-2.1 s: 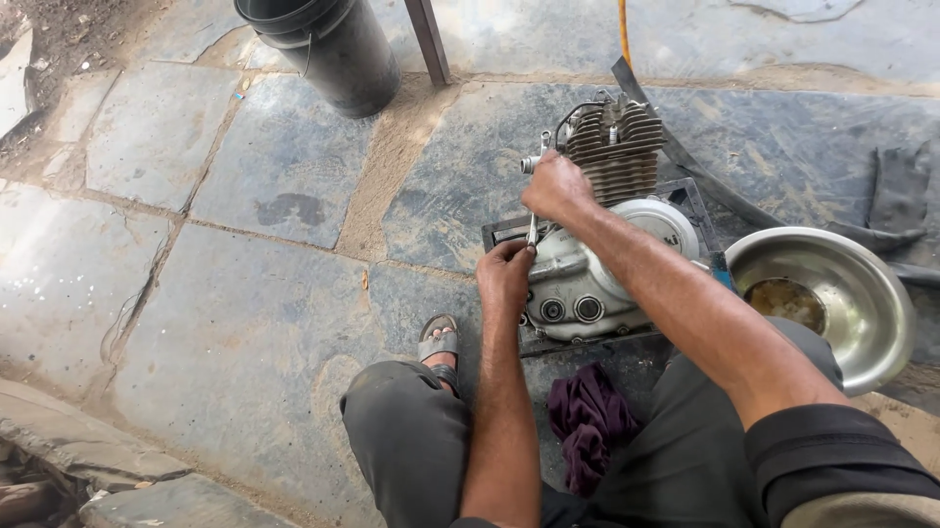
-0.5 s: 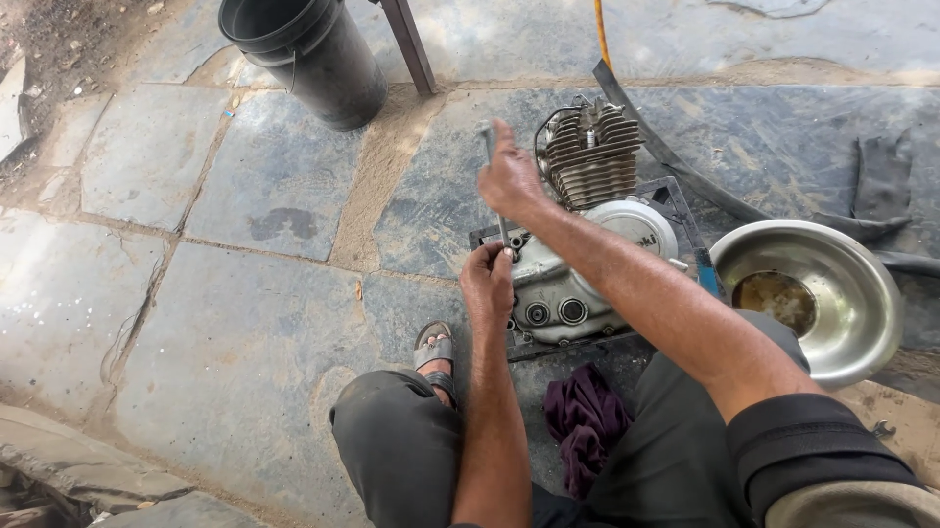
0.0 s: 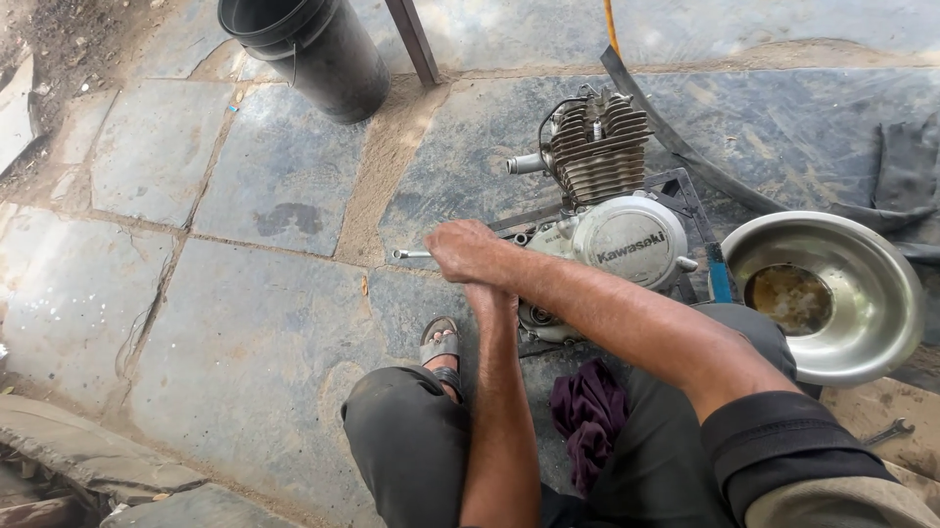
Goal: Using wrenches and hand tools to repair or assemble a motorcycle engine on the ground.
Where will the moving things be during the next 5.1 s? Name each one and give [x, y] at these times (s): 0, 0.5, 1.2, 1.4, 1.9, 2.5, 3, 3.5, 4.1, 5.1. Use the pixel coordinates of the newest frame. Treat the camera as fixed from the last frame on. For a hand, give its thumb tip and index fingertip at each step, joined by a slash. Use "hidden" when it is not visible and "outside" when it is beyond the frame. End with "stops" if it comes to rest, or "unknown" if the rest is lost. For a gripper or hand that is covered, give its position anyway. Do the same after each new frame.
silver ring spanner: [451, 257] [460, 217] [505, 182] [473, 216] [455, 241] [464, 222] [521, 196] [485, 196] [519, 198] [459, 208]
left hand: [500, 242]/[493, 239] [514, 247]/[511, 261] [508, 248]/[509, 241] [514, 259]/[514, 257] [510, 250]/[497, 249] [516, 255]/[514, 258] [516, 257]/[515, 248] [519, 249]/[517, 250] [520, 254]/[519, 248] [511, 246]/[513, 244]
right hand: [448, 257]/[446, 254] [475, 227]/[472, 220] [501, 167]/[512, 115] [467, 208]/[453, 190] [435, 246]/[448, 248] [480, 236]/[482, 228] [523, 205]/[542, 163] [487, 198]/[486, 181] [525, 197]/[535, 195] [451, 211]/[449, 210]

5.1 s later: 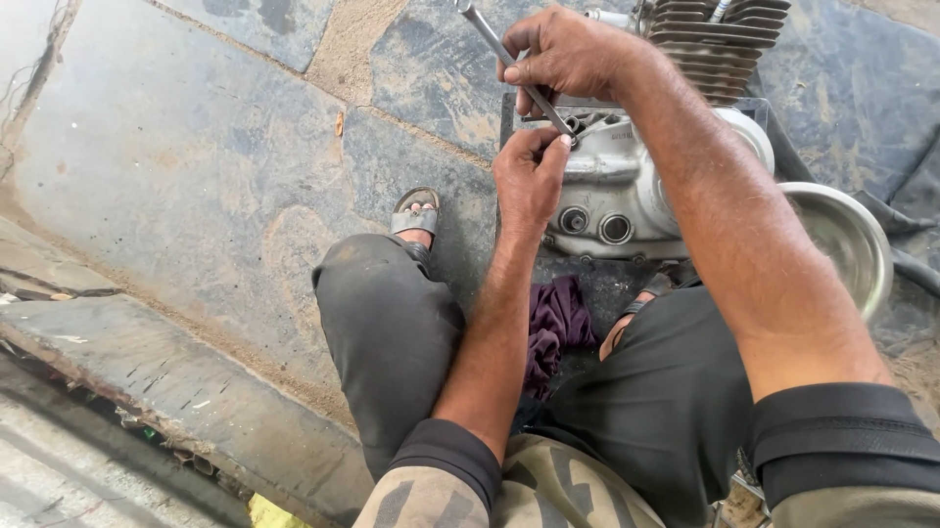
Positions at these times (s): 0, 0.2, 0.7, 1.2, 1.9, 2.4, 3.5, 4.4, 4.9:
silver ring spanner: [515, 69] [504, 87] [497, 112] [608, 61] [580, 54] [497, 109] [488, 100] [555, 83] [605, 73]
left hand: [564, 141]/[563, 139] [565, 143]/[562, 152] [561, 147]/[554, 159] [571, 150]/[569, 142] [563, 144]/[562, 139] [558, 144]/[549, 163] [544, 148]/[537, 153] [560, 146]/[552, 152] [566, 150]/[564, 140]
right hand: [507, 69]/[501, 68] [497, 86]/[489, 85] [501, 123]/[493, 104] [601, 62]/outside outside [472, 97]/[460, 61] [556, 42]/[541, 62] [544, 54]/[557, 38] [608, 50]/outside

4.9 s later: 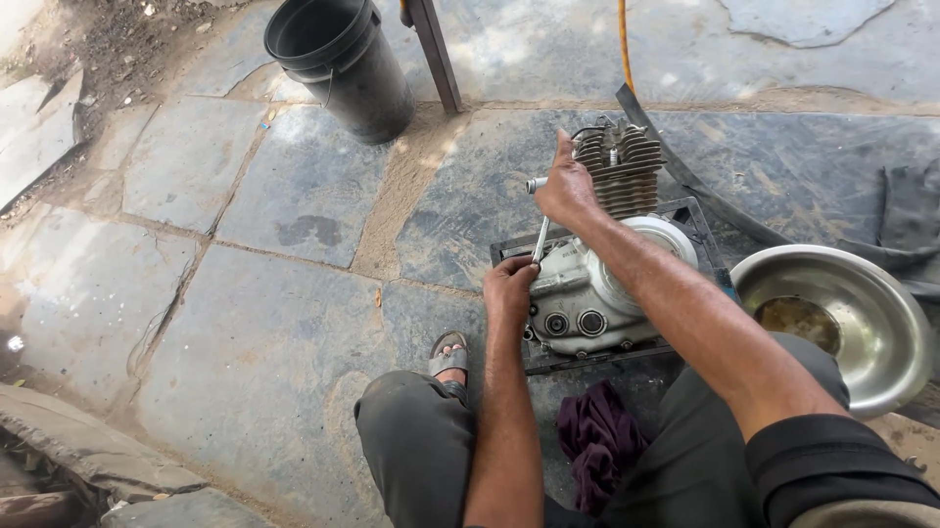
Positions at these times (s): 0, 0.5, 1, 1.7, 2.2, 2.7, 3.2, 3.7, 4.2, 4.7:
silver ring spanner: [549, 208] [538, 196] [571, 187] [499, 245] [547, 222] [555, 212] [517, 232] [502, 243] [502, 243] [558, 216]
left hand: [534, 267]/[533, 260] [540, 257]/[531, 244] [551, 252]/[553, 247] [549, 271]/[546, 276] [550, 280]/[550, 279] [550, 271]/[545, 269] [553, 285]/[550, 286] [556, 279]/[550, 278] [554, 278]/[547, 274] [547, 278]/[549, 268]
right hand: [547, 193]/[571, 126] [536, 177]/[554, 178] [584, 155]/[583, 122] [460, 209]/[474, 242] [536, 186]/[547, 157] [560, 195]/[575, 128] [512, 212]/[488, 166] [502, 237]/[482, 202] [517, 247]/[486, 197] [558, 198]/[570, 167]

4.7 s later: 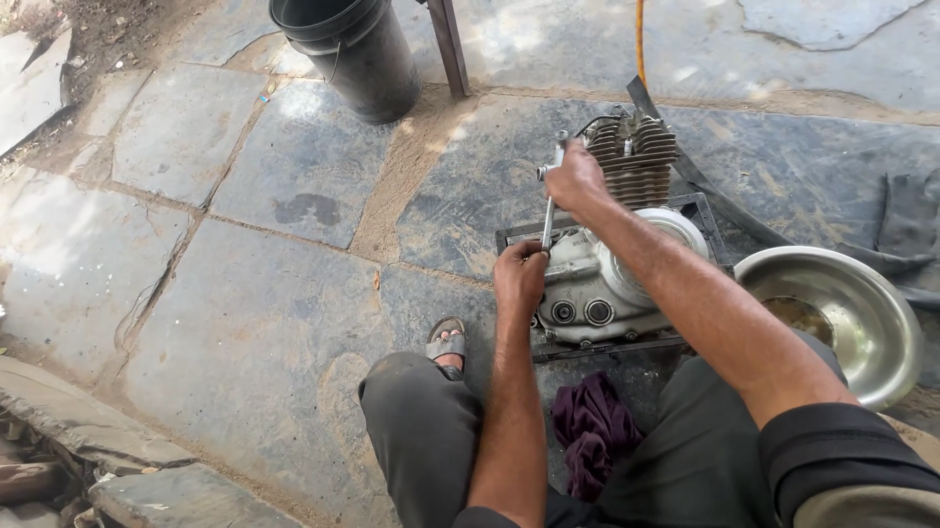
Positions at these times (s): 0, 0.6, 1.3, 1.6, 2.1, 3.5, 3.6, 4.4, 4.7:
silver ring spanner: [552, 195] [485, 240] [530, 201] [480, 249] [484, 240] [476, 240] [497, 225] [514, 204] [473, 250]
left hand: [538, 257]/[541, 248] [520, 245]/[520, 239] [541, 262]/[540, 257] [522, 241]/[512, 238] [533, 259]/[531, 262] [526, 256]/[519, 263] [526, 255]/[526, 265] [531, 264]/[530, 261] [507, 249]/[495, 237]
right hand: [554, 177]/[567, 147] [480, 241]/[477, 234] [525, 187]/[528, 152] [482, 252]/[480, 246] [499, 258]/[493, 245] [481, 241]/[468, 235] [503, 225]/[500, 216] [495, 146]/[504, 143] [434, 231]/[459, 260]

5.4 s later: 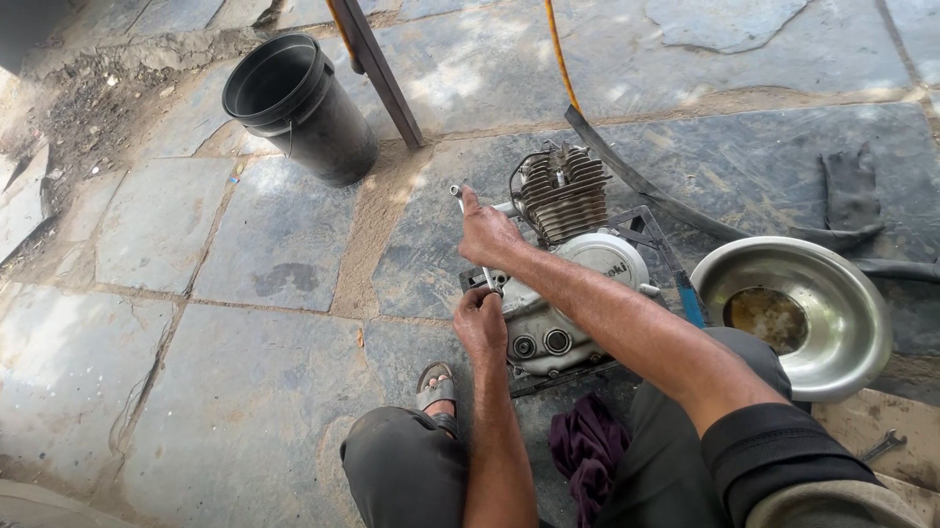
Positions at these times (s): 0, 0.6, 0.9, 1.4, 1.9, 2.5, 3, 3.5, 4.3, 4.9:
silver ring spanner: [474, 241] [472, 238] [441, 266] [495, 249] [481, 240] [458, 258] [463, 244] [442, 283] [467, 251] [480, 250]
right hand: [475, 243]/[474, 187] [472, 233]/[463, 164] [441, 266]/[428, 219] [491, 238]/[501, 203] [470, 216]/[474, 176] [467, 258]/[451, 218] [471, 255]/[464, 218] [442, 289]/[442, 287] [453, 236]/[455, 222] [481, 247]/[486, 240]

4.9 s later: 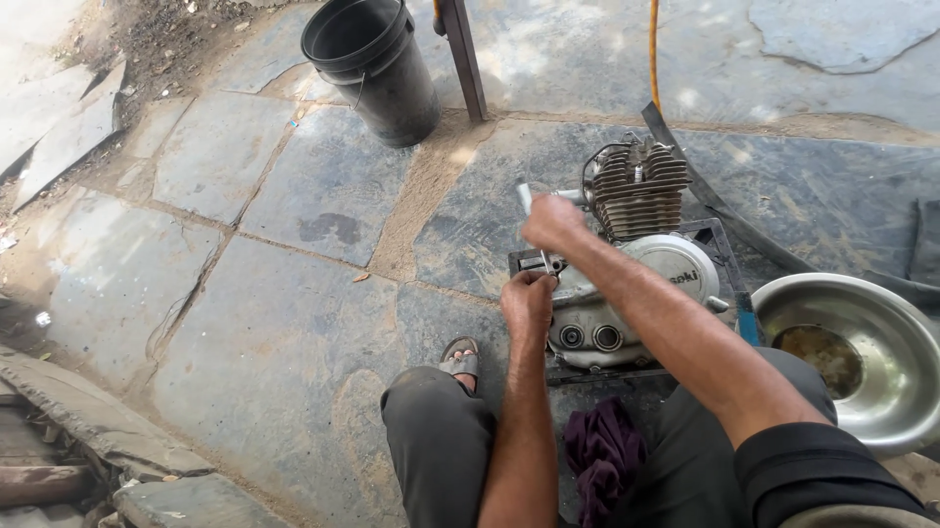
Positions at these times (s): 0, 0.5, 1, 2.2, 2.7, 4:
silver ring spanner: [538, 230] [539, 233] [531, 235] [543, 224] [567, 206] [510, 239]
left hand: [551, 284]/[547, 280] [548, 282]/[549, 281] [547, 280]/[542, 277] [549, 278]/[546, 273] [556, 264]/[553, 255] [561, 272]/[559, 273]
right hand: [539, 227]/[544, 221] [529, 216]/[534, 201] [530, 240]/[534, 231] [551, 166]/[546, 180] [556, 179]/[566, 126] [485, 228]/[476, 223]

